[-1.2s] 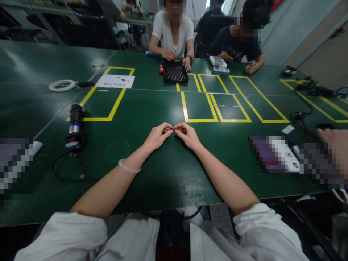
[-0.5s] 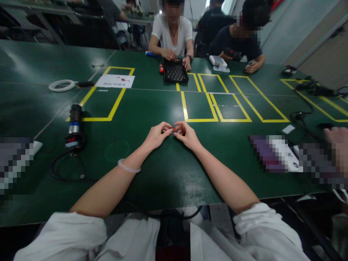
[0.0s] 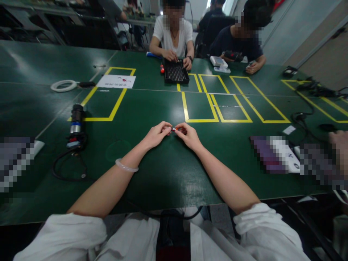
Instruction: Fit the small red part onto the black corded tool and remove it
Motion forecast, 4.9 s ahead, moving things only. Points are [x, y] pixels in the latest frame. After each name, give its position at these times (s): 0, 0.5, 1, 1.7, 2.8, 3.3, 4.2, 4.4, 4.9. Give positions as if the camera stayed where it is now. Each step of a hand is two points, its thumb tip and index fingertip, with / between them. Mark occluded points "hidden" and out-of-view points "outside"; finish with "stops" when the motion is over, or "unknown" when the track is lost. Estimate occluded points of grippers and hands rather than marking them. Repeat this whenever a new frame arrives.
black corded electric screwdriver: [76, 127] [76, 127] [77, 126] [155, 118] [168, 119] [168, 119] [125, 123] [97, 124] [73, 126]
small red part: [173, 130] [172, 131] [172, 132] [174, 130] [173, 132] [173, 132] [128, 137] [102, 138] [79, 138]
left hand: [171, 129]/[171, 128] [93, 132]/[78, 123] [91, 142]/[79, 136] [162, 136]/[156, 122] [173, 139]/[168, 122] [173, 134]/[166, 122] [130, 137]/[121, 124] [105, 137]/[93, 128] [83, 137]/[68, 134]

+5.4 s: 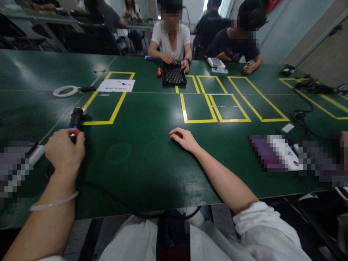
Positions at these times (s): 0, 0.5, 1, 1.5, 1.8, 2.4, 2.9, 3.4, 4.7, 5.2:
black corded electric screwdriver: [74, 128] [73, 130] [73, 130] [73, 130] [73, 130] [73, 130] [73, 130] [73, 130] hidden [144, 119]
small red part: [78, 133] [166, 129] [169, 133] [170, 134] [169, 134] [170, 135] [170, 135] [170, 135] [168, 136] [171, 132]
left hand: [89, 133]/[83, 130] [167, 130]/[167, 128] [167, 130]/[169, 131] [170, 135]/[169, 133] [170, 137]/[169, 133] stops
right hand: [172, 136]/[169, 136] [172, 137]/[170, 128] [171, 136]/[171, 134] [171, 137]/[170, 133] [171, 135]/[171, 135] [171, 138]/[170, 135] [170, 139]/[170, 136] [171, 138]/[170, 136] [170, 138]/[170, 135] [173, 134]/[173, 131]

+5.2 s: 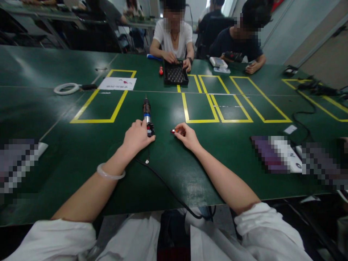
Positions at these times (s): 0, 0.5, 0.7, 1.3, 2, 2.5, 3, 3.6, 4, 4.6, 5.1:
black corded electric screwdriver: [147, 118] [167, 120] [167, 121] [167, 121] [167, 120] [148, 124] [89, 130] [80, 130] [78, 130] stops
small red part: [173, 131] [177, 132] [175, 132] [174, 132] [173, 133] [150, 139] [96, 141] [89, 143] [83, 142] [167, 131] [173, 133]
left hand: [154, 135]/[146, 124] [171, 140]/[166, 126] [171, 140]/[166, 126] [172, 141]/[166, 126] [172, 134]/[165, 123] [151, 138]/[146, 125] [98, 139]/[87, 132] [93, 142]/[83, 142] [88, 140]/[80, 142] [169, 129]/[172, 124] [173, 132]/[171, 134]
right hand: [175, 134]/[176, 130] [177, 135]/[176, 132] [175, 137]/[174, 133] [177, 133]/[173, 133] [175, 135]/[174, 133] [175, 135]/[173, 134] [175, 136]/[173, 136] [175, 136]/[173, 136] [174, 136]/[172, 136] [171, 138]/[170, 134] [172, 137]/[174, 134]

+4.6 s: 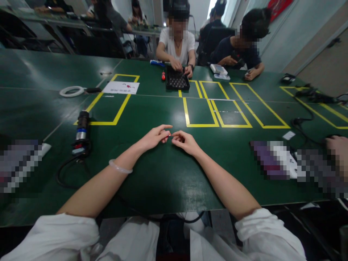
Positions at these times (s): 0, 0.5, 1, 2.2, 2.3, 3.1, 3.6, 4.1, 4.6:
black corded electric screwdriver: [82, 133] [82, 133] [82, 133] [82, 133] [82, 133] [82, 133] [82, 133] [88, 132] [132, 122]
left hand: [171, 133]/[173, 128] [174, 136]/[173, 138] [174, 140]/[173, 137] [173, 141]/[172, 136] [173, 141]/[172, 136] [166, 135]/[166, 131] unknown

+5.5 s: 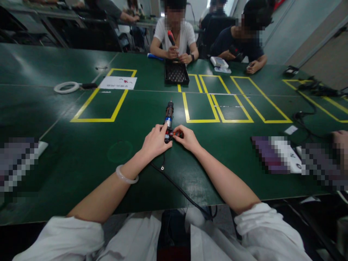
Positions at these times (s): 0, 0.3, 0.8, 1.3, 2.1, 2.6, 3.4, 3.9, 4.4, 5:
black corded electric screwdriver: [168, 121] [168, 120] [168, 121] [165, 121] [70, 131] [65, 132] stops
small red part: [175, 133] [173, 134] [173, 133] [167, 134] [79, 142] [74, 145] [172, 132] stops
left hand: [170, 141]/[168, 125] [172, 140]/[168, 124] [173, 135]/[168, 123] [168, 136]/[163, 122] [81, 142]/[69, 136] [78, 143]/[66, 144] [173, 132]/[175, 123] [173, 131]/[173, 133] [174, 134]/[173, 134] [173, 133]/[173, 133]

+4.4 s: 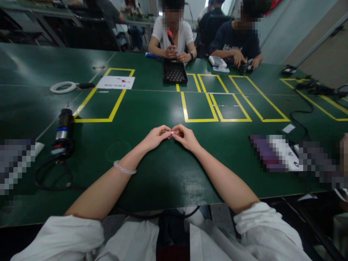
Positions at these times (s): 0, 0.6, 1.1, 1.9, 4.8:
black corded electric screwdriver: [63, 133] [63, 133] [63, 133] [63, 133] [82, 127]
left hand: [173, 133]/[172, 134] [172, 133]/[171, 132] [171, 136]/[170, 132] [171, 137]/[170, 131] [99, 142]/[83, 137]

